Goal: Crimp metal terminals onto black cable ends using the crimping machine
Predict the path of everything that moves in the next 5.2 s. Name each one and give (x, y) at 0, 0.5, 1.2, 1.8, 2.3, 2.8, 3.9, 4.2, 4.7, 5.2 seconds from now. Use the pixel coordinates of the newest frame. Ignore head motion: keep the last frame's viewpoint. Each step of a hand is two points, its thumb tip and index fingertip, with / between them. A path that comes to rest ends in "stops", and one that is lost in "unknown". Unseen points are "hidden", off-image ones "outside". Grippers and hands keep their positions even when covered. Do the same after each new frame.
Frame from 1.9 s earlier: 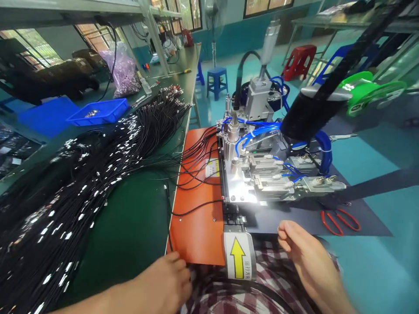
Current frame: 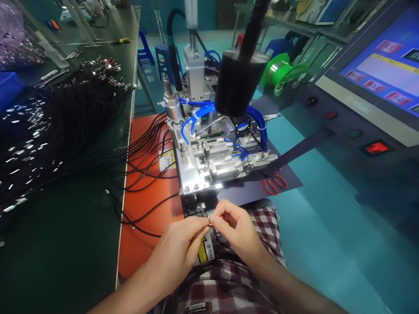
left hand: (208, 228)/(215, 240) (205, 223)/(207, 237) (207, 218)/(209, 226) (209, 221)/(208, 224) (213, 228)/(211, 232) (211, 229)/(208, 236) (208, 222)/(202, 230) stops
right hand: (209, 216)/(215, 225) (216, 211)/(220, 223) (209, 225)/(213, 236) (214, 215)/(215, 222) (211, 219)/(214, 228) (211, 218)/(215, 226) (208, 223)/(210, 224) (206, 222)/(209, 225) (207, 220)/(210, 227) (208, 219)/(211, 225)

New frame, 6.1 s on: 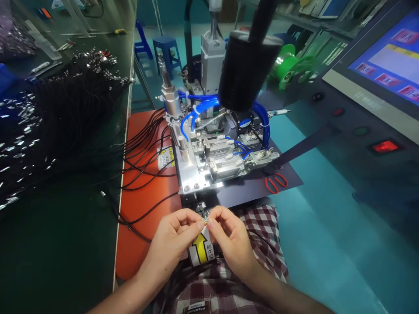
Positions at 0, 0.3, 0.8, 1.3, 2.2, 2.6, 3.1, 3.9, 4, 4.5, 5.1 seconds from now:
black cable with stripped wire ends: (205, 222) (205, 222) (205, 221) (205, 221) (206, 222) (205, 221) (206, 220) (203, 206) stops
left hand: (208, 219)/(203, 229) (207, 220)/(203, 230) (206, 219)/(202, 230) (207, 218)/(202, 229) (207, 220)/(202, 232) (205, 219)/(202, 231) (209, 221)/(206, 228) (191, 215)/(203, 207) stops
right hand: (207, 218)/(210, 227) (208, 219)/(209, 223) (208, 218)/(209, 225) (208, 219)/(210, 227) (210, 220)/(212, 228) (211, 217)/(210, 221) (210, 218)/(213, 228) (207, 202)/(211, 208) stops

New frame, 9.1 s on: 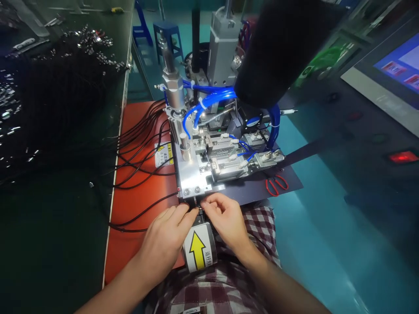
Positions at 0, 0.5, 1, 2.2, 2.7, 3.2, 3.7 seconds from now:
left hand: (188, 221)/(198, 210) (189, 220)/(197, 211) (187, 221)/(196, 213) (181, 227)/(195, 212) (185, 227)/(196, 214) (190, 224)/(202, 210) (167, 242)/(176, 217)

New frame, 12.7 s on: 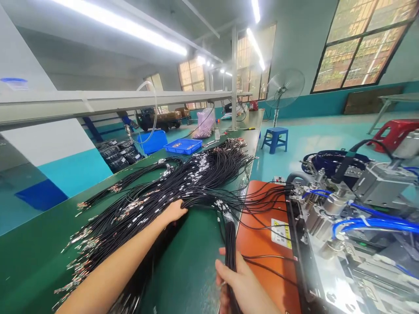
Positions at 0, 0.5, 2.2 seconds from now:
plastic-wrapped bundle of black cables: (217, 206) (209, 223) (194, 198)
left hand: (187, 209)/(184, 207) (178, 203)/(176, 198) (170, 209)/(168, 202)
right hand: (212, 253)/(217, 252) (203, 271)/(210, 281) (209, 257)/(210, 250)

